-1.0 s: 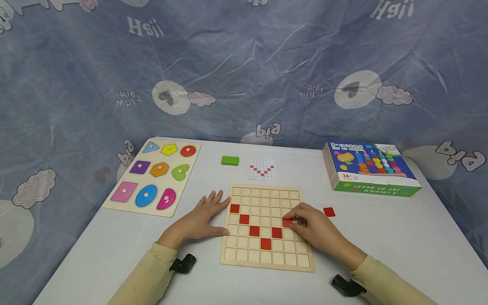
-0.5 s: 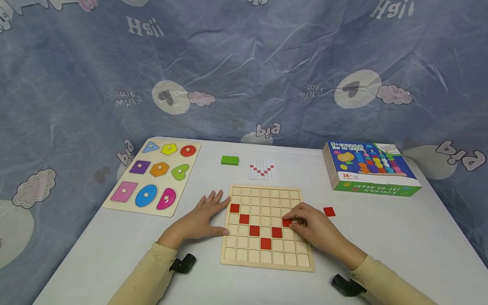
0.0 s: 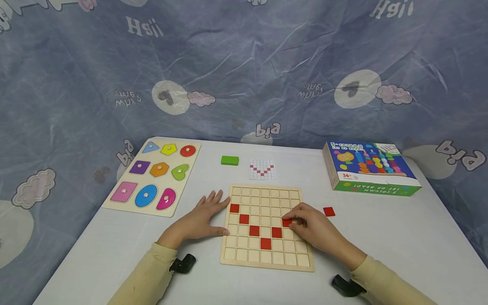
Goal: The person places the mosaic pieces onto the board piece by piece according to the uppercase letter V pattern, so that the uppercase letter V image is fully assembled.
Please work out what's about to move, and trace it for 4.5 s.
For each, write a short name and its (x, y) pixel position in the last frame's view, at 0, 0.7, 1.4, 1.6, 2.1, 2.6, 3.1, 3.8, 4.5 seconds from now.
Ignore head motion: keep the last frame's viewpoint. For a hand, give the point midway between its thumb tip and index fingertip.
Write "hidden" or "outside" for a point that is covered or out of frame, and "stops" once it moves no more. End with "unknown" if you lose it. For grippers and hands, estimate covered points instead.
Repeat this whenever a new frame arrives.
right hand: (292, 223) (295, 221) (311, 219) (317, 217) (330, 215) (333, 213) (331, 216) stops

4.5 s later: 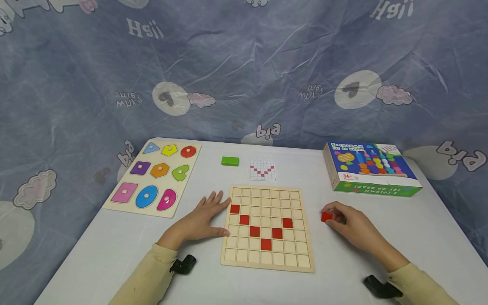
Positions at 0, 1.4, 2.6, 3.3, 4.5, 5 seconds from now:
red square mosaic tile: (326, 217) (321, 215) (308, 215) (299, 214) stops
right hand: (330, 218) (328, 214) (316, 213) (307, 213) stops

